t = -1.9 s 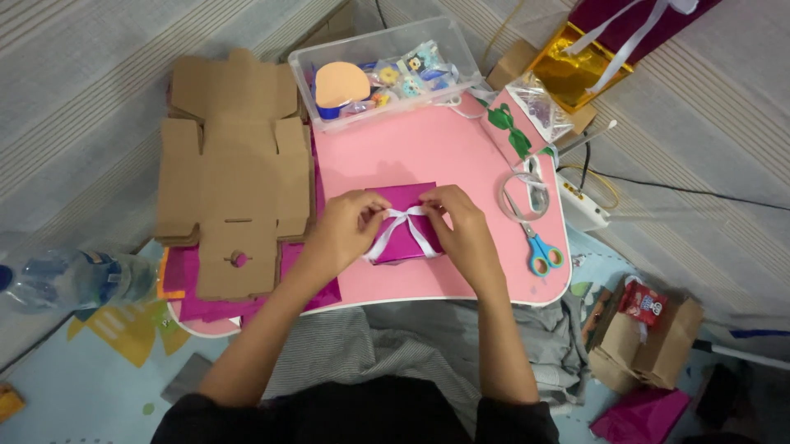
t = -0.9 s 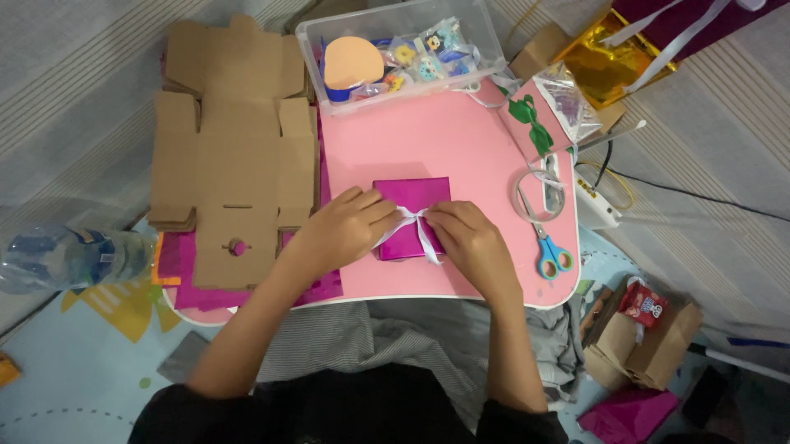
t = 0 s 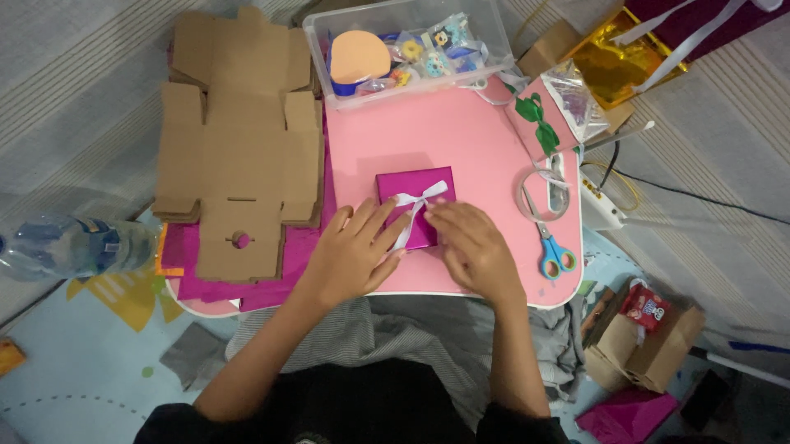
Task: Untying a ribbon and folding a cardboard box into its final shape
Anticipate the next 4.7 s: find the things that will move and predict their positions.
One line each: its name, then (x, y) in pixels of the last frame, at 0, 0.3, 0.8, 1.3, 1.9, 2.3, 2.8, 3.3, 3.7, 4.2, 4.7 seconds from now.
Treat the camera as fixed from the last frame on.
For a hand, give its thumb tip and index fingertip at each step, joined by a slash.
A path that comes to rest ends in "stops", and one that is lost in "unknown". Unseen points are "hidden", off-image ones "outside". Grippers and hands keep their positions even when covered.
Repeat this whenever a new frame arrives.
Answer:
white ribbon bow: (421, 200) (420, 207) (419, 214) (422, 234) (421, 227) (419, 225) (420, 214) stops
small magenta gift box: (416, 208) (418, 211) (418, 220) (419, 235) (416, 240) (419, 229) stops
left hand: (403, 248)/(407, 213) (397, 244)/(401, 210) (382, 256)/(391, 232) (399, 273)/(408, 235) (396, 267)/(401, 220) (401, 278)/(407, 219) (368, 277)/(375, 222) (352, 271)/(358, 233) (349, 272)/(359, 236) (359, 275)/(370, 242) (386, 256)/(394, 235)
right hand: (445, 237)/(427, 217) (435, 248)/(426, 228) (458, 248)/(444, 228) (432, 266)/(430, 235) (428, 259)/(429, 232) (430, 261)/(427, 232) (435, 169)/(424, 148) (387, 99)/(364, 87) (369, 119)/(357, 96) (354, 102)/(358, 102) (385, 105)/(381, 97)

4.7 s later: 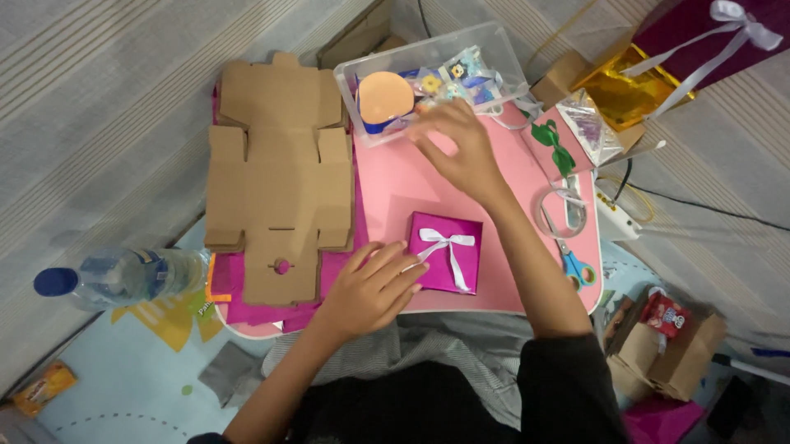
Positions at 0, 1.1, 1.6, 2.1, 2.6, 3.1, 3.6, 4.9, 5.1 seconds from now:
left hand: (419, 286)/(426, 265) (454, 293)/(454, 253) (454, 293)/(451, 251) (454, 293)/(450, 250) (452, 292)/(448, 250) (445, 274)/(447, 257) (445, 241)/(439, 245) (411, 289)/(414, 276) (406, 290)/(411, 273)
right hand: (412, 140)/(408, 133) (456, 241)/(456, 238) (456, 243)/(455, 243) (460, 245)/(458, 246) (458, 249)/(458, 254) (454, 252)/(458, 252) (460, 247)/(455, 242) (459, 255)/(455, 242) (454, 262)/(454, 246)

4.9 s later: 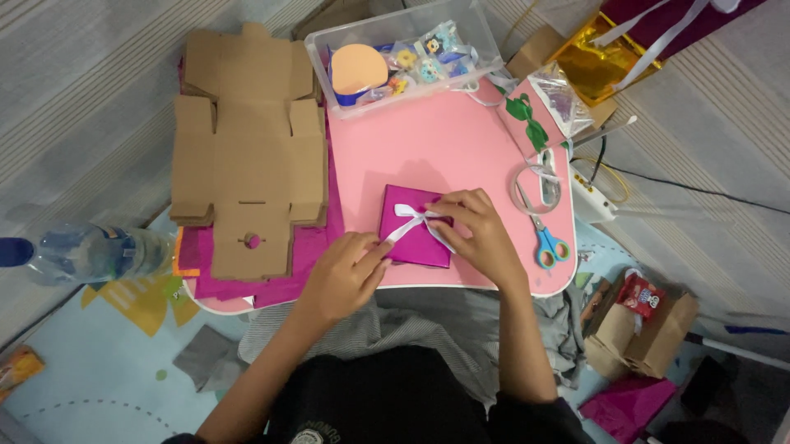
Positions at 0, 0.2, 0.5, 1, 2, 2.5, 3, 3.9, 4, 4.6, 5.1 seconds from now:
white ribbon bow: (421, 216) (422, 219) (423, 219) (426, 220) (443, 249) (594, 101) (610, 75) stops
small magenta gift box: (416, 226) (416, 226) (416, 226) (416, 226) (439, 248) (601, 92) (616, 66) stops
left hand: (386, 260)/(389, 247) (381, 260)/(386, 244) (381, 258)/(385, 240) (378, 269)/(384, 249) (393, 274)/(396, 244) (391, 269)/(401, 259) (392, 259)/(400, 249) (345, 228)/(353, 221) (319, 216)/(327, 209) (328, 229)/(324, 196) (312, 212)/(307, 204)
right hand: (432, 224)/(428, 210) (428, 231)/(427, 215) (430, 229)/(425, 216) (462, 261)/(475, 225) (457, 276)/(486, 247) (599, 135)/(688, 118) (620, 117)/(685, 79) (534, 191)/(596, 183) (507, 204)/(557, 190) (457, 216)/(462, 193) (459, 215)/(460, 193)

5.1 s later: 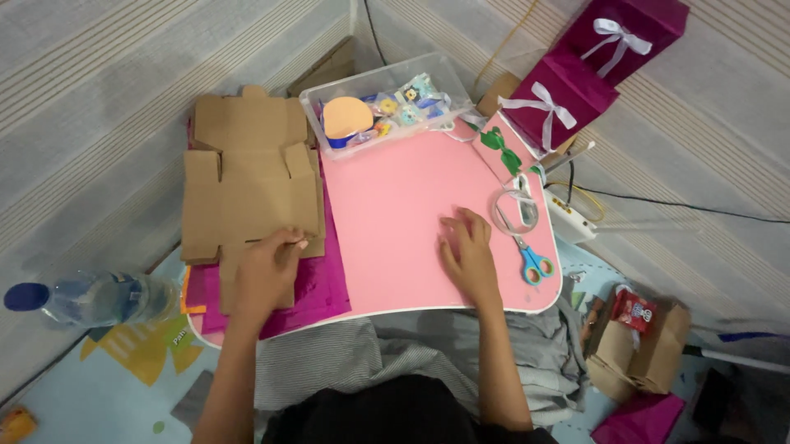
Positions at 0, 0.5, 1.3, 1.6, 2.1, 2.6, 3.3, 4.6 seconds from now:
flat brown cardboard box blank: (253, 203) (222, 196) (405, 271) (418, 262) (421, 260) (417, 257) stops
left hand: (305, 247)/(300, 240) (164, 257)/(168, 263) (424, 316)/(443, 260) (406, 271)/(405, 226) (372, 264)/(360, 225) (441, 307)/(441, 259) (433, 309)/(430, 263) (410, 295)/(428, 249)
right hand: (440, 242)/(440, 222) (442, 241)/(444, 221) (463, 305)/(467, 274) (462, 312)/(486, 279) (514, 290)/(506, 255) (434, 305)/(442, 257) (438, 340)/(451, 294) (425, 231)/(429, 223)

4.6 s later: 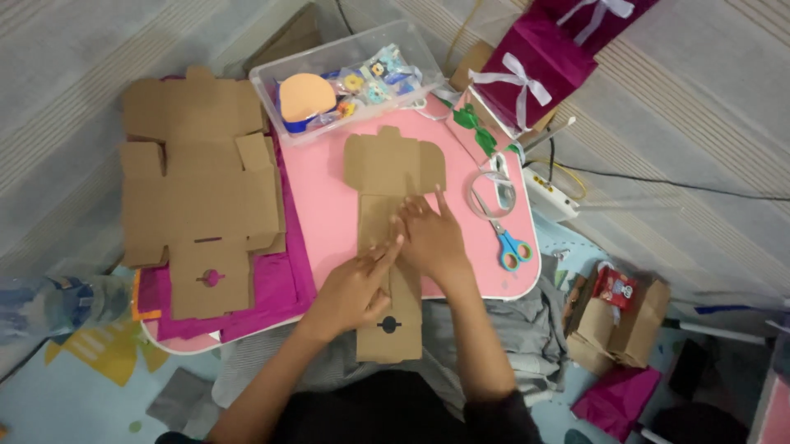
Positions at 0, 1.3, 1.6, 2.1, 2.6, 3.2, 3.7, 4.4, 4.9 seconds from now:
left hand: (379, 290)/(397, 241) (392, 233)/(382, 205) (377, 340)/(369, 297) (390, 260)/(376, 225) (387, 335)/(370, 285) (355, 299)/(376, 286) (334, 286)/(332, 267) (330, 247)/(362, 184) (345, 224)/(342, 234)
right hand: (394, 222)/(401, 212) (393, 242)/(395, 207) (389, 248)/(393, 211) (387, 245)/(390, 210) (387, 251)/(393, 213) (428, 308)/(409, 283) (436, 289)/(448, 277) (435, 276)/(401, 194) (423, 224)/(420, 219)

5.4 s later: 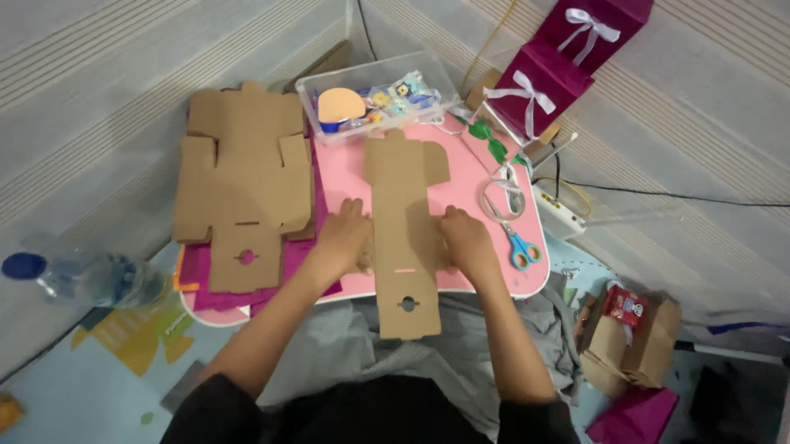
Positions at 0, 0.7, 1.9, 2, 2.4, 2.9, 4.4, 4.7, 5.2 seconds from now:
flat brown cardboard box blank: (401, 232) (401, 235) (413, 252) (416, 257) (412, 254) (408, 247) (410, 240) stops
left hand: (363, 250)/(363, 228) (367, 268)/(364, 237) (396, 310)/(395, 258) (388, 303)/(405, 272) (389, 299)/(387, 291) (434, 291)/(426, 252) (407, 252)/(411, 213) (412, 250)/(411, 220) (414, 252)/(411, 220)
right hand: (458, 233)/(448, 228) (450, 271)/(444, 234) (456, 255)/(453, 245) (457, 255)/(454, 245) (449, 249)/(447, 241) (446, 247)/(442, 234) (403, 259)/(419, 228) (432, 267)/(430, 245) (419, 268)/(432, 238)

